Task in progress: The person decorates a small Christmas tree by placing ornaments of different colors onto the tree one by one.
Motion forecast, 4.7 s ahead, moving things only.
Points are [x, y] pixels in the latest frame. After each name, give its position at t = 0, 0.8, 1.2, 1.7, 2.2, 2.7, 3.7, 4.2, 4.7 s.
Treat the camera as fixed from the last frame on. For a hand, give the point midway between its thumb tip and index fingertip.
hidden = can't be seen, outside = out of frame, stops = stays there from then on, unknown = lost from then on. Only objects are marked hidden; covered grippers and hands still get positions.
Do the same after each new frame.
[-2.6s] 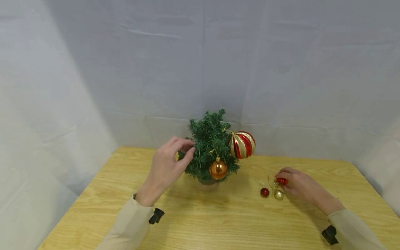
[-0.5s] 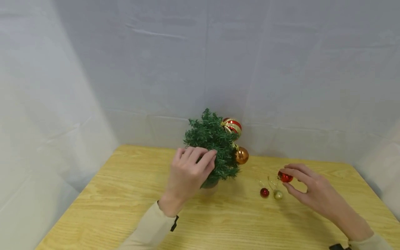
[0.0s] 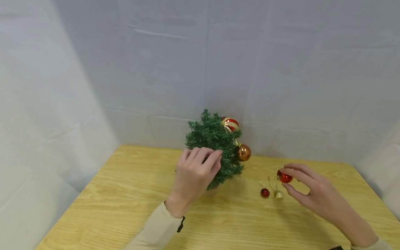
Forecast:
bright red ball ornament: [285, 176] [274, 179] [266, 180] [259, 184] [254, 187] [258, 188] [262, 202] [261, 200] [235, 196]
left hand: [214, 153] [214, 169] [224, 184] [232, 193] [234, 195] [230, 192] [228, 190] [225, 190] [219, 184]
right hand: [274, 178] [264, 181] [256, 184] [250, 187] [246, 190] [247, 190] [235, 194] [237, 192] [232, 184]

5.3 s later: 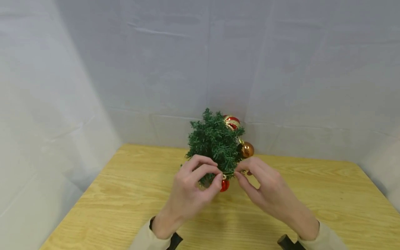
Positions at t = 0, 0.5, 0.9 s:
bright red ball ornament: [223, 184] [227, 177] [221, 171]
left hand: [216, 173] [213, 166] [210, 158]
right hand: [230, 173] [226, 164] [222, 156]

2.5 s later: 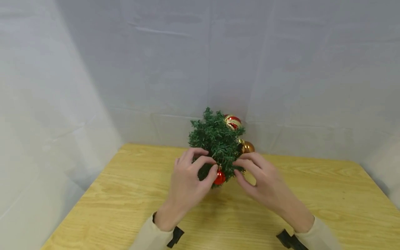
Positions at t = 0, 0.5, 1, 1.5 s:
left hand: [211, 165] [189, 156] [187, 165] [191, 162]
right hand: [227, 167] [251, 174] [262, 180] [267, 184]

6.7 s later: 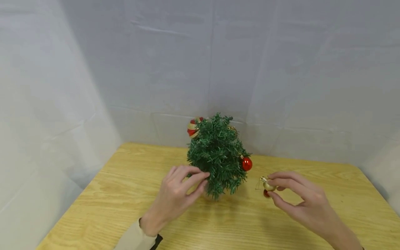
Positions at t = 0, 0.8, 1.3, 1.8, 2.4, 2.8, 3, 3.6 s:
small gold ball ornament: [270, 185] [256, 186] [248, 190] [250, 192] [258, 197] [258, 196] [243, 197] [237, 184]
left hand: [203, 177] [217, 185] [229, 189] [224, 185] [220, 184] [221, 185] [219, 184] [218, 172]
right hand: [262, 189] [250, 191] [242, 196] [242, 196] [236, 194] [234, 193] [233, 190] [233, 175]

